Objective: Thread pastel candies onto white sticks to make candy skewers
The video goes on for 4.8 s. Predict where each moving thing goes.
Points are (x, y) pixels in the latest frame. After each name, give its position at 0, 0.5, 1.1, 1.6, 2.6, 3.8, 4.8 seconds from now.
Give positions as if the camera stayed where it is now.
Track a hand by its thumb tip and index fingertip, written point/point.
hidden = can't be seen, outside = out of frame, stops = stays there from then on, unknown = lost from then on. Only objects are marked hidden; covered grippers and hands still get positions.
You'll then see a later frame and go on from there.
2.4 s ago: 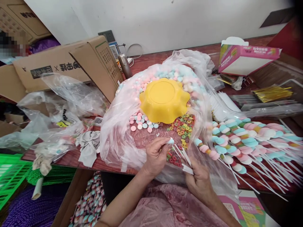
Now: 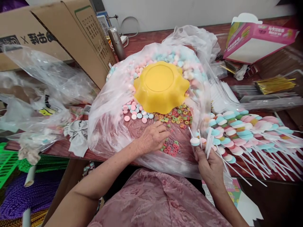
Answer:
bunch of white sticks: (208, 144) (200, 146) (202, 146) (207, 146) (187, 158) (179, 167) (203, 152)
white skewer stick: (191, 134) (187, 135) (187, 136) (190, 136) (172, 142) (175, 155) (179, 139)
blue and white round candy: (195, 142) (191, 143) (191, 143) (194, 143) (178, 148) (169, 153) (184, 147)
green ring candy: hidden hidden hidden hidden (159, 136) (157, 151) (181, 143)
left hand: (166, 135)/(168, 137) (165, 142)/(166, 144) (168, 142)/(169, 141) (178, 143)/(180, 149) (162, 137)/(160, 135) (156, 149)/(154, 143) (142, 121)/(146, 120)
right hand: (196, 148)/(197, 155) (194, 151)/(193, 154) (194, 151)/(193, 155) (196, 149)/(195, 156) (189, 160)/(178, 149) (183, 162)/(169, 153) (187, 154)/(184, 156)

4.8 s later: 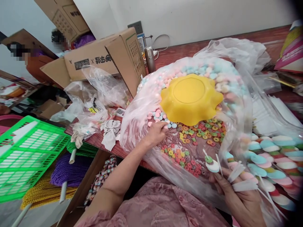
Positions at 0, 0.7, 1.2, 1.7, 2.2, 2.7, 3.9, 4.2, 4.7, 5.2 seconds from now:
bunch of white sticks: (239, 179) (231, 177) (214, 184) (210, 184) (224, 175) (233, 179) (274, 202) (272, 202) (269, 200) (262, 200)
white skewer stick: (206, 155) (202, 155) (192, 154) (210, 173) (217, 164) (222, 170) (236, 181) (234, 182) (232, 182) (229, 182)
blue and white round candy: (213, 166) (211, 166) (202, 166) (201, 166) (214, 161) (215, 162) (235, 174) (233, 174) (231, 174) (227, 174)
green ring candy: (209, 160) (206, 160) (196, 159) (195, 159) (202, 156) (209, 153) (234, 167) (232, 168) (230, 168) (226, 168)
pink and blue round candy: hidden (169, 127) (182, 144) (189, 149) (206, 144) (207, 147) (234, 159) (230, 159) (229, 159) (224, 159)
left hand: (165, 128)/(169, 128) (172, 130)/(172, 123) (186, 150)/(181, 139) (189, 152)/(194, 153) (207, 153)/(218, 156) (205, 149)/(215, 152) (179, 174)/(190, 175) (187, 167)/(192, 166) (177, 170)/(182, 170) (178, 172)/(181, 167)
right hand: (215, 175)/(211, 177) (217, 180)/(210, 172) (220, 187)/(206, 166) (219, 187)/(204, 168) (229, 184)/(215, 167) (229, 181)/(217, 168) (236, 182)/(230, 182) (233, 181)/(228, 181) (231, 182)/(228, 186) (228, 182)/(224, 188)

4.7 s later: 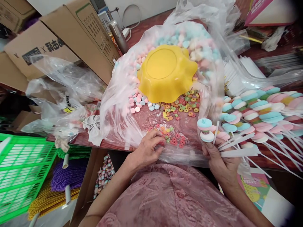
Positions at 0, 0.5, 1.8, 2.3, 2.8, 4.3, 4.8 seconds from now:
bunch of white sticks: (235, 149) (231, 151) (235, 151) (243, 149) (247, 149) (237, 149) (215, 148)
white skewer stick: (208, 143) (205, 144) (207, 145) (211, 143) (213, 144) (210, 144) (199, 144)
blue and white round candy: (207, 137) (204, 138) (205, 139) (210, 137) (213, 138) (208, 138) (194, 139)
green ring candy: (205, 132) (203, 133) (204, 134) (209, 132) (212, 132) (208, 133) (192, 136)
pink and blue round candy: (205, 124) (201, 126) (202, 127) (208, 125) (211, 125) (207, 127) (188, 130)
left hand: (163, 147)/(167, 146) (164, 148)/(166, 144) (151, 140)/(151, 143) (167, 143)/(170, 141) (184, 143)/(184, 145) (162, 121)/(164, 118) (163, 125)/(168, 122)
right hand: (207, 144)/(205, 148) (205, 145)/(203, 150) (207, 145)/(204, 148) (211, 143)/(207, 144) (212, 144)/(208, 144) (206, 144)/(205, 142) (197, 148)/(194, 145)

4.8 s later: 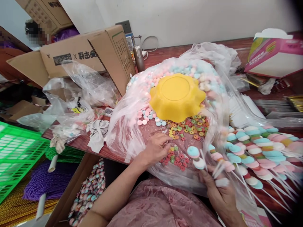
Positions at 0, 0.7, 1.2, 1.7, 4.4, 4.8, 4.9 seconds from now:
bunch of white sticks: (220, 177) (188, 168) (185, 170) (185, 172) hidden (197, 165) (197, 164)
white skewer stick: (203, 170) (183, 162) (182, 163) (181, 163) hidden (186, 163) (187, 162)
blue and white round candy: (199, 163) (177, 156) (177, 157) (175, 157) hidden (182, 158) (183, 158)
green ring candy: (196, 159) (174, 152) (174, 153) (172, 152) hidden hidden hidden
pink and blue round candy: (193, 153) (170, 147) (170, 148) (168, 147) hidden (178, 151) (178, 151)
red ring candy: hidden (161, 149) (162, 147) (161, 146) hidden (175, 149) (175, 149)
left hand: (169, 143)/(174, 141) (164, 147)/(162, 143) (161, 147)/(164, 142) (162, 146)/(160, 137) (145, 121)/(147, 123) (147, 123)/(148, 122) (146, 125)/(149, 122)
right hand: (201, 173)/(198, 170) (192, 172)/(180, 158) (192, 173)/(180, 159) (187, 171)/(178, 159) unknown

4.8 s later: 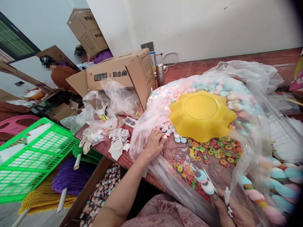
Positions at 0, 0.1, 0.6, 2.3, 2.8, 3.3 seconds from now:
bunch of white sticks: (228, 201) (229, 200) (212, 198) hidden hidden (196, 182)
white skewer stick: (213, 194) (214, 194) (204, 189) hidden hidden hidden
blue and white round candy: (207, 187) (208, 187) (197, 181) hidden hidden (188, 174)
pink and blue round candy: (201, 177) (201, 176) (190, 171) hidden hidden (184, 166)
red ring candy: (198, 173) (198, 173) (185, 167) hidden hidden hidden
pink round candy: (164, 137) (164, 138) (168, 151) hidden hidden (178, 164)
left hand: (166, 138)/(167, 137) (166, 139)/(169, 137) (171, 153)/(169, 146) unknown
right hand: (215, 199)/(209, 190) (214, 199)/(210, 190) (209, 196)/(200, 184) unknown

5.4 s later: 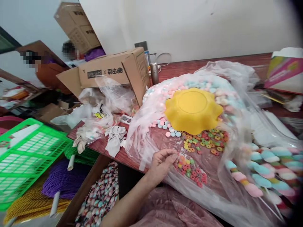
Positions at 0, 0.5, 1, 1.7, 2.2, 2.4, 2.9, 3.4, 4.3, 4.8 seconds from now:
bunch of white sticks: hidden hidden (220, 185) (228, 193) (215, 184) (210, 180) (199, 172) (192, 173) (189, 175) (203, 175)
pink round candy: hidden hidden hidden hidden hidden (163, 133) (166, 145) (170, 147) (177, 151) (183, 155)
left hand: (176, 154)/(178, 154) (156, 124)/(160, 124) (168, 139)/(172, 136) (168, 137)/(170, 134) (169, 139)/(173, 134) (167, 134)/(168, 132) (167, 146)/(166, 139) (172, 151)/(171, 144) (176, 155)/(182, 152) (185, 161)/(190, 155)

